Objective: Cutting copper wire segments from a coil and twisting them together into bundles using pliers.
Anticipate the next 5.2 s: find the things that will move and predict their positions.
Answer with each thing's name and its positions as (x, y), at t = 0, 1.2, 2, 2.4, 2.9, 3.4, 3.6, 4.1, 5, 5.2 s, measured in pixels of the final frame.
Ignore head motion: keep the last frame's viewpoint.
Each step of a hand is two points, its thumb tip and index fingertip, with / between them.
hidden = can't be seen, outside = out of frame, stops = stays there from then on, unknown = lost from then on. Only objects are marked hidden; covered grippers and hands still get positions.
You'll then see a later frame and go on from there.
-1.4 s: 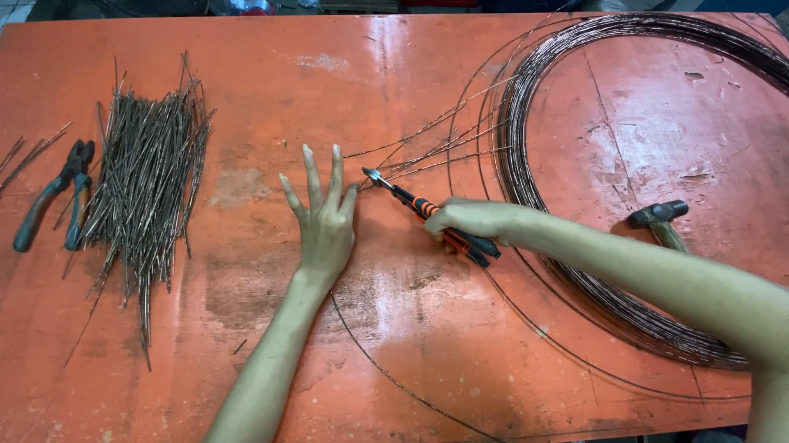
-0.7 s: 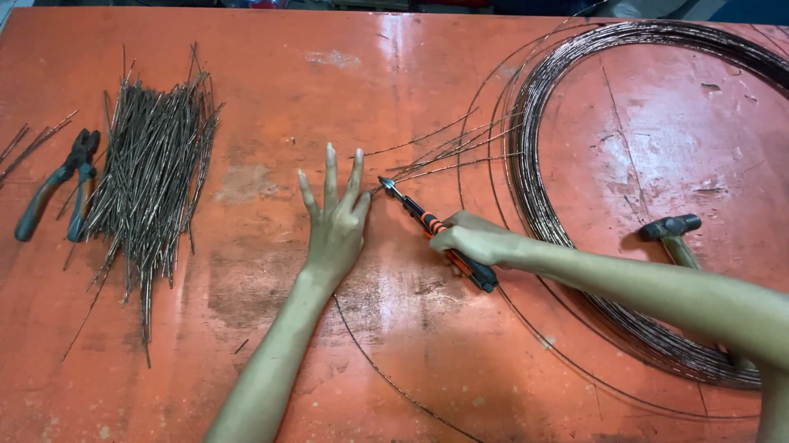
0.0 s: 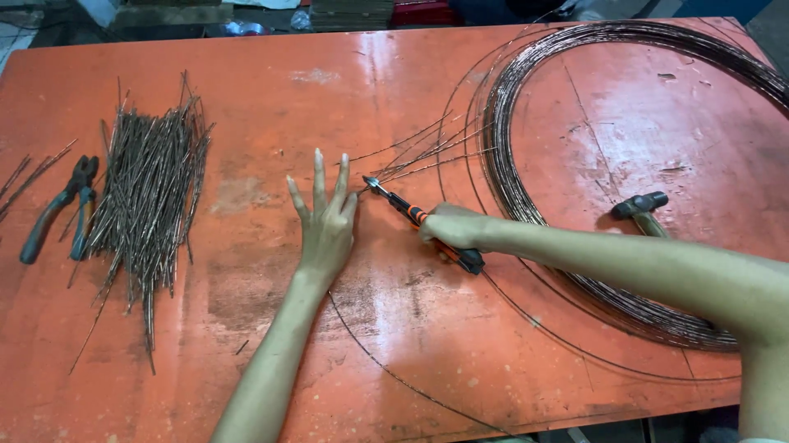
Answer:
orange and black wire cutters: (417, 215) (437, 211) (433, 202) stops
long copper wire strand: (392, 373) (393, 371) (402, 356) (469, 341) (370, 206) (389, 231) (388, 232) (459, 274) stops
left hand: (342, 203)/(354, 196) (337, 201)/(349, 192) (345, 176)/(344, 168) (316, 161)/(322, 157) (363, 199)/(352, 192) (383, 227)/(356, 211) (376, 228)/(350, 210) (372, 220)/(340, 206) stops
right hand: (426, 243)/(428, 246) (438, 246)/(463, 202) (351, 314)/(362, 279) (391, 282)/(386, 271) (430, 218)/(401, 209) (416, 242)/(409, 236) (402, 249)/(402, 238) (435, 156)/(430, 141) (429, 151)/(429, 145) (419, 137)/(418, 136)

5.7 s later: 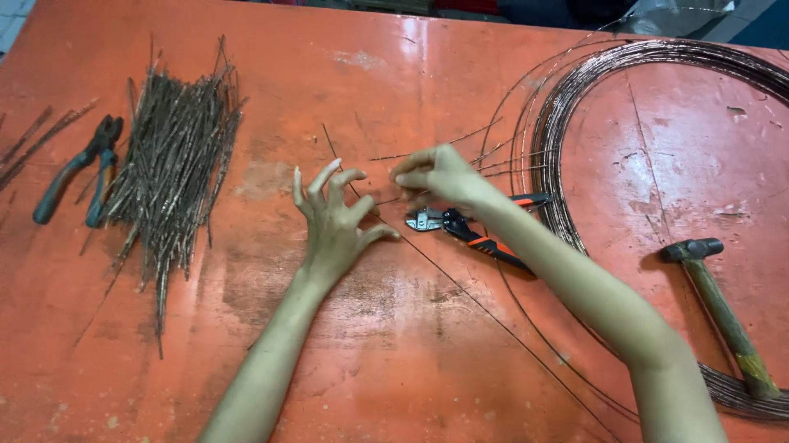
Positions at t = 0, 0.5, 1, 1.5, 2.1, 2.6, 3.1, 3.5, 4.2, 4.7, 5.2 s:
long copper wire strand: (481, 304) (470, 302) (462, 308) (459, 313) (450, 320) (442, 319) stops
short copper wire segment: (385, 166) (369, 190) (366, 194) (366, 184) (369, 187) (384, 183) (374, 190) (371, 191) (372, 194) (371, 195) (366, 191)
left hand: (399, 231)/(370, 213) (394, 226)/(362, 211) (393, 228)/(362, 209) (393, 228)/(367, 202) (372, 202)/(363, 207) stops
right hand: (398, 182)/(395, 177) (366, 186)/(366, 181) (362, 186)/(360, 185) (362, 186)/(363, 176) (363, 183)/(363, 173) (372, 171)/(376, 170) (365, 179)/(371, 179) (361, 182)/(368, 181) (362, 183)/(369, 180) (362, 185)/(369, 183) (444, 239)/(446, 182)

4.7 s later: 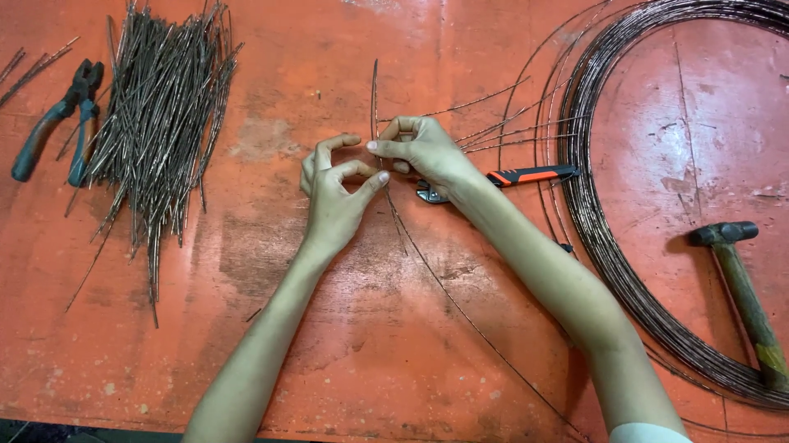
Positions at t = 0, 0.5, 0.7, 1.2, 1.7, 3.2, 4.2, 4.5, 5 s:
orange and black wire cutters: (491, 183) (491, 183) (487, 199) (483, 199) (486, 210) (467, 248) (482, 258) (482, 246) (478, 242)
long copper wire strand: (451, 299) (450, 300) (457, 302) (457, 302) (461, 303) (459, 318) (485, 294) (480, 294) (482, 286)
short copper wire segment: (380, 160) (374, 155) (374, 154) (365, 152) (363, 150) (357, 154) (371, 125) (371, 119) (370, 117)
left hand: (388, 175)/(378, 179) (382, 173)/(373, 177) (380, 172)/(372, 177) (373, 167)/(366, 171) (372, 165)/(365, 169) (365, 168)/(361, 174) (376, 134)/(368, 147) stops
right hand: (370, 148)/(377, 146) (459, 211)/(464, 148) (512, 246)/(511, 167) (512, 240)/(514, 155) (507, 221)/(515, 178) (525, 255)/(485, 223) (516, 263)/(498, 233) (510, 253)/(491, 225) (512, 248)/(491, 223)

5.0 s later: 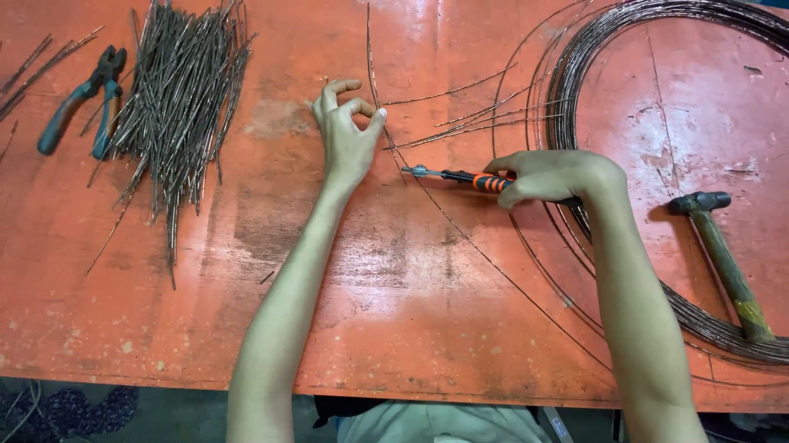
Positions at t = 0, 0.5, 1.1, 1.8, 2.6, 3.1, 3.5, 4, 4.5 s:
orange and black wire cutters: (478, 181) (478, 172) (484, 169) (481, 169) (486, 174) (484, 173) (485, 171) (469, 162) (479, 159)
long copper wire strand: (481, 252) (483, 243) (478, 239) (480, 255) (466, 274) (468, 266) (468, 264) (467, 258) (474, 254)
short copper wire segment: (376, 96) (373, 87) (373, 80) (411, 75) (481, 107) (475, 89) (474, 86) (462, 70) (470, 55)
left hand: (383, 111)/(376, 125) (381, 104)/(372, 109) (383, 92)/(371, 105) (412, 78)/(410, 93) (472, 118)/(475, 108) (461, 111)/(470, 101) (459, 109)/(469, 100) (448, 85)/(444, 92) (461, 67)/(455, 74)
right hand: (507, 204)/(488, 189) (507, 197)/(481, 181) (510, 191)/(485, 159) (520, 190)/(492, 147) (517, 205)/(488, 164) (513, 202)/(484, 165) (519, 196)/(484, 161) (496, 170)/(478, 166) (498, 171)/(494, 167)

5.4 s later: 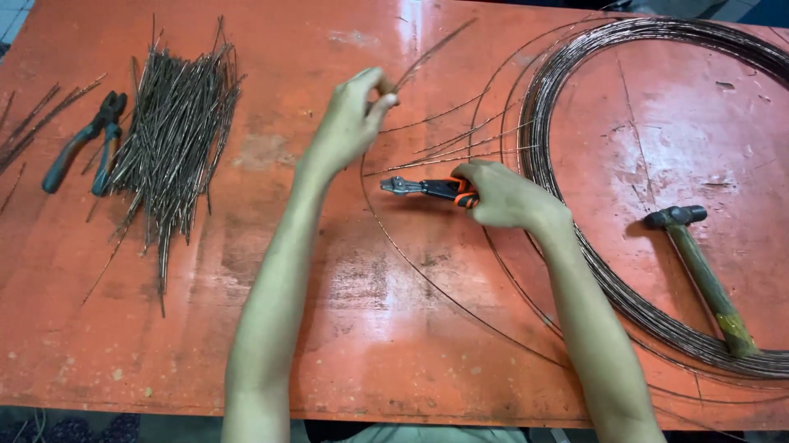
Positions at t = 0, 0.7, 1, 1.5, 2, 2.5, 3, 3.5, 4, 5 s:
orange and black wire cutters: (450, 190) (444, 183) (434, 187) (431, 186) (430, 185) (432, 184) (438, 184) (438, 166) (434, 175) (435, 180)
long copper wire strand: (432, 283) (437, 287) (442, 287) (446, 280) (451, 282) (449, 282) (474, 286) stops
short copper wire segment: (402, 81) (447, 98) (434, 101) (441, 114) (438, 110) (434, 110) (444, 104) (381, 78) (358, 124) (332, 172)
short copper wire segment: hidden hidden hidden hidden hidden hidden hidden (386, 75) (365, 125) (371, 188)
left hand: (394, 95)/(386, 104) (440, 104)/(427, 110) (425, 111)/(418, 117) (434, 123)/(428, 128) (432, 120)/(419, 130) (430, 117)/(421, 126) (448, 106)/(427, 118) (382, 86)/(371, 100) (354, 131)/(350, 139) (386, 186)/(383, 186)
right hand: (478, 200)/(464, 197) (464, 195)/(459, 191) (461, 205)/(453, 186) (442, 201)/(446, 176) (446, 205)/(448, 171) (449, 199)/(451, 178) (451, 190)/(454, 175) (449, 174)/(457, 143) (445, 203)/(441, 149) (426, 178)/(422, 148)

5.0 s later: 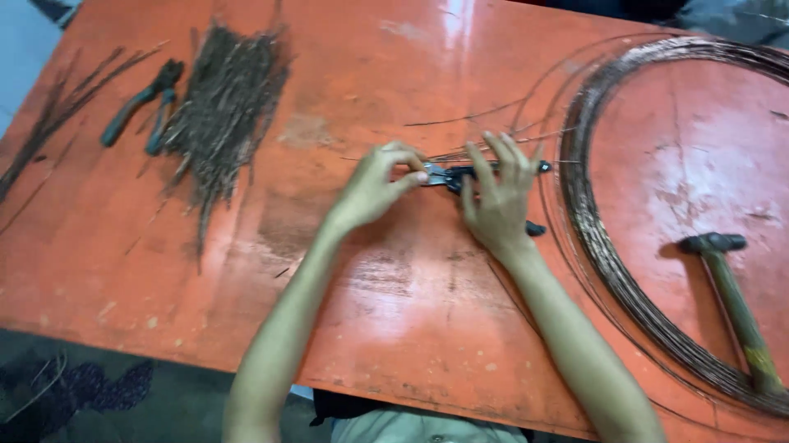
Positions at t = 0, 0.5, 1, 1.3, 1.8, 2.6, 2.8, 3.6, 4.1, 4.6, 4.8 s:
short copper wire segment: (410, 177) (410, 213) (393, 185) (395, 181) (346, 168) (20, 184) (14, 188) hidden hidden hidden hidden
left hand: (425, 177)/(422, 176) (393, 215)/(389, 214) (384, 193)/(384, 192) (383, 189)/(384, 193) (319, 186)/(325, 185) outside outside (150, 116)/(141, 112) (409, 126)/(403, 105) (437, 139)/(430, 90) (444, 148)/(436, 97)
right hand: (466, 173)/(466, 143) (427, 217)/(431, 190) (448, 178)/(448, 159) (457, 168)/(453, 150) (376, 159)/(366, 143) (87, 161)/(71, 158) (89, 174)/(62, 160) (261, 145)/(241, 122) (464, 93)/(448, 70) (503, 127)/(488, 96) (491, 136)/(482, 95)

